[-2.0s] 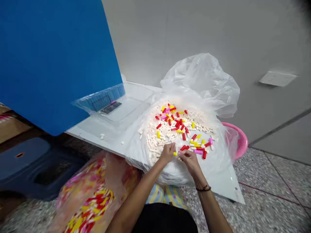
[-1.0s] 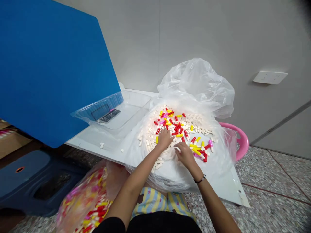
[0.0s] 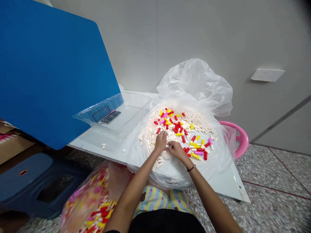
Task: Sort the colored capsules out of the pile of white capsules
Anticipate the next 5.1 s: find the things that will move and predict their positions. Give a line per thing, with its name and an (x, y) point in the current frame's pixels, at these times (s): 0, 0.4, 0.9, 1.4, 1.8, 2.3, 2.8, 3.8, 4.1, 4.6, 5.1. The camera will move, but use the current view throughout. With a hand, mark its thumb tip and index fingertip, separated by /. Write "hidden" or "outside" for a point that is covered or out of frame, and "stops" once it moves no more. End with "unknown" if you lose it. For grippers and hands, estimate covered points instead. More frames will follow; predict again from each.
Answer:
white capsule: (168, 146) (177, 143) (183, 143) (178, 144) (178, 146) (177, 148) (175, 145) (172, 146) (176, 148) (184, 146) (172, 146)
left hand: (166, 133)/(167, 136) (174, 140)/(174, 145) (170, 141)/(173, 144) (177, 147)/(177, 149) (178, 150)/(177, 151) (176, 150)/(177, 151) (173, 143)/(173, 142) (167, 139)/(164, 144) (170, 141)/(168, 147) (171, 143)/(171, 140) (167, 142)/(167, 143)
right hand: (168, 147)/(167, 147) (176, 143)/(175, 142) (182, 143)/(181, 142) (178, 142)/(178, 143) (178, 143)/(181, 144) (175, 146)/(179, 148) (177, 142)/(179, 144) (172, 146)/(172, 146) (174, 148)/(175, 148) (183, 145)/(183, 145) (172, 147)/(173, 147)

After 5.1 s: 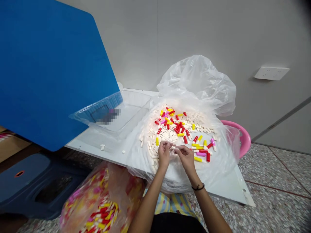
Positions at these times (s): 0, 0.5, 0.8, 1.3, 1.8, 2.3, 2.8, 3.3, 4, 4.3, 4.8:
white capsule: (174, 148) (180, 151) (190, 153) (190, 154) (191, 152) (191, 152) stops
left hand: (169, 144)/(169, 145) (174, 149)/(178, 151) (178, 162)/(183, 155) (181, 159)/(178, 161) (176, 152)/(175, 152) (170, 142)/(169, 143) (167, 128)/(163, 122) (156, 127)/(155, 125) (164, 133)/(160, 129) (166, 136)/(161, 132) (165, 135)/(163, 132)
right hand: (175, 149)/(175, 149) (182, 151)/(182, 150) (189, 152)/(189, 151) (189, 153)/(188, 153) stops

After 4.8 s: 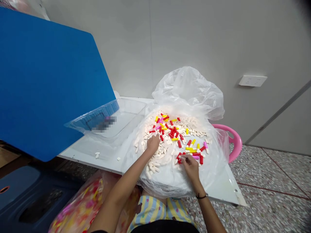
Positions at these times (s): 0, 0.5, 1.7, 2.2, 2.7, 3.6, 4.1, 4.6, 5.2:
white capsule: (184, 158) (184, 158) (184, 156) (185, 156) (183, 156) (187, 156) (188, 164) (185, 162) hidden
red capsule: hidden hidden hidden hidden hidden (170, 146) (182, 165) (182, 165) hidden
left hand: (159, 140)/(158, 138) (177, 149)/(177, 146) (168, 152)/(170, 152) (165, 148)/(166, 144) (171, 127)/(170, 121) (176, 146)/(174, 148) (183, 167)/(185, 167) (182, 166)/(184, 169) (177, 164)/(177, 159)
right hand: (182, 158)/(181, 157) (183, 158)/(181, 157) (183, 158)/(182, 157) (184, 157)/(183, 156) (182, 157)/(181, 156) (186, 156)/(188, 153) (187, 164)/(187, 164) (185, 162)/(187, 166) (195, 149)/(197, 150)

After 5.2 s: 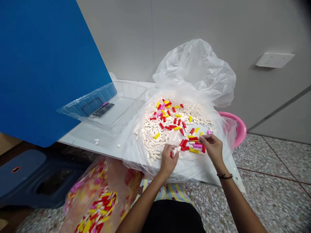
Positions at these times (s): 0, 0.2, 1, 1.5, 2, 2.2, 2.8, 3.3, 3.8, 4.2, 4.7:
red capsule: (172, 154) (175, 154) (172, 153) (180, 163) (180, 162) (181, 161) (180, 159) (179, 160) hidden hidden hidden
red capsule: hidden hidden hidden hidden hidden hidden hidden hidden hidden (167, 129) (176, 154)
left hand: (178, 153)/(179, 147) (174, 163)/(179, 152) (174, 153)/(174, 150) (181, 165)/(184, 164) (181, 164)/(183, 165) (182, 163)/(183, 165) (181, 161)/(184, 161) (180, 162)/(182, 162) (165, 127)/(165, 124) (169, 130)/(170, 128) (179, 155)/(182, 154)
right hand: (199, 138)/(200, 139) (201, 139)/(200, 136) (187, 136)/(184, 136) (188, 128)/(185, 127) (183, 158)/(185, 162) (184, 158)/(186, 163) (178, 158)/(183, 161) (177, 155)/(181, 155) (204, 137)/(205, 134) (190, 131)/(187, 130) (183, 129)/(181, 129)

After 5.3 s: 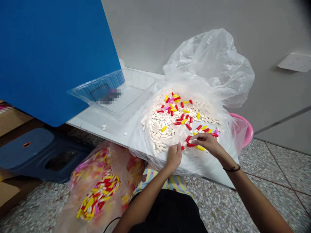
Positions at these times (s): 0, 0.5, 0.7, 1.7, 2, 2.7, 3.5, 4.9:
yellow capsule: (163, 129) (163, 129) (163, 129) (163, 129) (163, 129) (163, 129) (163, 129) (178, 138)
red capsule: hidden hidden hidden (173, 135) (179, 139) (182, 145) hidden hidden
left hand: (180, 143)/(180, 154) (181, 146)/(181, 158) (182, 146)/(183, 156) (170, 133)/(172, 141) (178, 141)/(179, 146) (183, 146)/(184, 147) (175, 137)/(176, 134) (179, 141)/(180, 141)
right hand: (192, 141)/(191, 141) (184, 153)/(188, 154) (183, 153)/(186, 154) (180, 125)/(176, 125) (181, 129)/(178, 127) (189, 143)/(189, 143) (196, 137)/(197, 137) (188, 132)/(187, 131)

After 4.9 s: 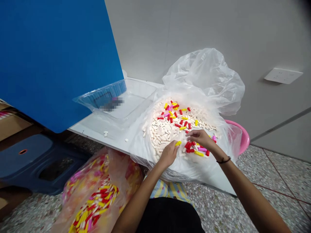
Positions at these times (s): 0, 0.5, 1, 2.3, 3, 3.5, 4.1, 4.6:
yellow capsule: (178, 144) (183, 153) (185, 141) hidden hidden hidden hidden hidden
bunch of red and yellow capsules: hidden hidden hidden hidden (168, 126) (177, 149) (183, 157) (182, 156)
left hand: (179, 146)/(180, 146) (184, 156)/(182, 158) (186, 143)/(185, 141) (175, 116)/(176, 115) (172, 126)/(171, 122) (184, 150)/(185, 150) (184, 158)/(184, 161) (187, 156)/(184, 159)
right hand: (188, 137)/(186, 136) (188, 154)/(191, 153) (193, 141)/(194, 141) (203, 140)/(200, 139) (185, 125)/(182, 126) (190, 136)/(186, 135) (187, 155)/(190, 155) (189, 149)/(190, 153)

